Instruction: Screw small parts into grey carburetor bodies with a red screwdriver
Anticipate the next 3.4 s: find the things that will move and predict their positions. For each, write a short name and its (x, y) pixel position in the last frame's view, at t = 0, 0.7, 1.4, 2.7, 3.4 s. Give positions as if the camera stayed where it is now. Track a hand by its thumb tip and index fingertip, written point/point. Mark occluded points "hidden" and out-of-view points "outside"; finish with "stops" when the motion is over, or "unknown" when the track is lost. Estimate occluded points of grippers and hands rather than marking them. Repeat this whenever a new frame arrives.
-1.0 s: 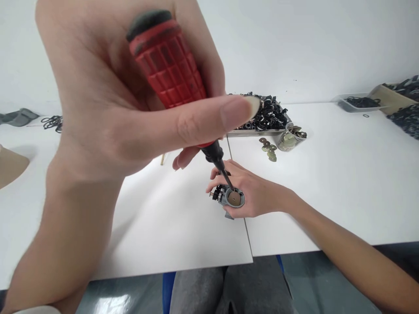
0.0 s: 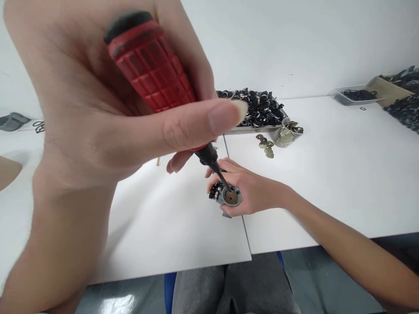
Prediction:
red screwdriver: (187, 113) hidden (214, 131) hidden hidden
right hand: (225, 209)/(211, 195) (225, 207)/(212, 192) (225, 207)/(212, 191) (224, 209)/(212, 193) (225, 213)/(211, 175)

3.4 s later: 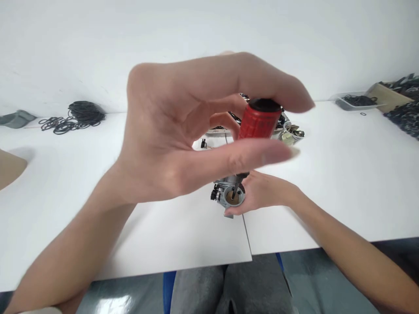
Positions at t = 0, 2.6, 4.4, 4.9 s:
red screwdriver: hidden (243, 148) (257, 169) hidden
grey carburetor body: (228, 194) (217, 203) (221, 190) (222, 195)

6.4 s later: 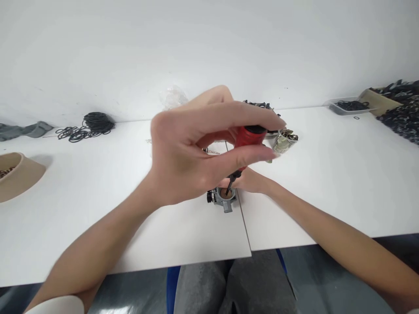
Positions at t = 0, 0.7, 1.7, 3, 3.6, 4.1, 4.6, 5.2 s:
red screwdriver: (244, 148) (242, 156) (235, 167) (166, 133) (187, 160) (190, 164) (212, 165) (212, 161)
grey carburetor body: (223, 195) (222, 191) hidden (217, 189) (238, 190) (363, 154) (374, 142) (379, 141)
left hand: (277, 160)/(292, 132) (258, 158)/(296, 124) (282, 139)/(273, 138) (157, 80)/(141, 90) (176, 136)/(170, 138) (183, 138)/(177, 139) (204, 163)/(204, 150) (204, 160)/(199, 157)

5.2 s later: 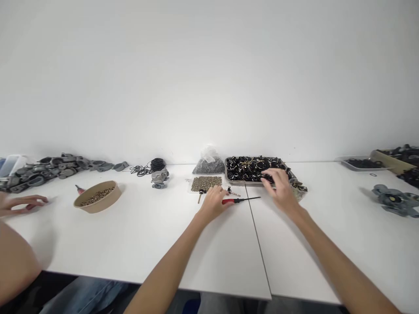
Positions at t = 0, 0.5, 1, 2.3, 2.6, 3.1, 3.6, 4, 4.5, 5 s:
grey carburetor body: (160, 178) (163, 177) hidden (252, 229) (252, 229) (252, 229) (252, 230) (248, 216) stops
brass shaft with black lever: (200, 195) (200, 195) (200, 195) (200, 195) (201, 195) (202, 193) (212, 184) (235, 199) stops
left hand: (230, 199)/(226, 196) (173, 175)/(169, 169) unknown
right hand: (264, 181)/(263, 174) (269, 185)/(266, 188) (268, 183)/(267, 189) (256, 192)/(256, 197) (257, 192)/(255, 197) (254, 195)/(252, 202) (241, 214)/(236, 215) (247, 198)/(243, 199) stops

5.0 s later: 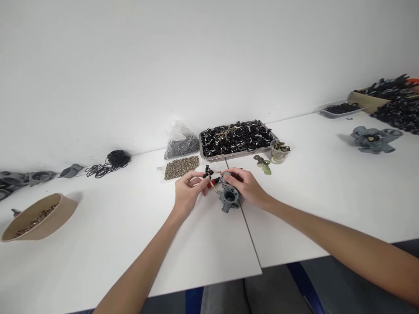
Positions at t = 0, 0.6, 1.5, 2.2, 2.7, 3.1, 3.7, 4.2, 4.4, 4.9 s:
red screwdriver: (215, 181) (215, 181) (215, 181) (215, 181) (215, 181) (216, 180) (184, 165) (160, 165) stops
grey carburetor body: (229, 194) (229, 192) (229, 193) (229, 193) (229, 193) (232, 207) (231, 216) stops
brass shaft with black lever: (210, 181) (210, 180) (219, 190) (219, 190) (220, 190) (222, 209) (220, 223) stops
left hand: (210, 177)/(204, 177) (210, 177)/(202, 178) (215, 194)/(215, 192) (213, 192)/(213, 188) (216, 194)/(217, 190) (208, 181)/(208, 176) (184, 167)/(185, 164) (157, 160)/(155, 162) stops
right hand: (224, 175)/(221, 176) (226, 172)/(223, 173) (224, 176)/(221, 175) (224, 177)/(221, 175) (225, 176)/(221, 175) (219, 188)/(214, 190) (248, 160)/(249, 168) (262, 163)/(259, 164) (262, 165)/(258, 163) (238, 168)/(240, 167)

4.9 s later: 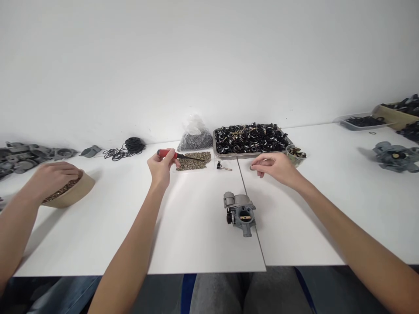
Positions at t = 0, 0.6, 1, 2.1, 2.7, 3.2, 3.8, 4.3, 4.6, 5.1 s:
red screwdriver: (177, 155) (175, 154) (175, 155) (175, 155) (176, 156) (187, 157) (208, 166) (209, 166) (220, 154) (227, 147)
round brass plate: (259, 169) (249, 190) (245, 194) (250, 210) (246, 216) stops
left hand: (176, 150)/(174, 152) (172, 149)/(170, 153) (172, 149)/(170, 153) (174, 150)/(171, 154) (175, 150)/(172, 154) (184, 151)/(183, 154) (205, 159)/(205, 163) (207, 160)/(206, 163) (224, 153)/(221, 142) (237, 142)/(230, 123)
right hand: (252, 168)/(253, 167) (247, 188)/(241, 188) (247, 194)/(244, 192) (248, 207)/(242, 207) (244, 214)/(237, 212) (241, 177)/(240, 176) (237, 184)/(237, 182) (237, 184)/(240, 183) (242, 185)/(244, 182) (252, 221)/(231, 197)

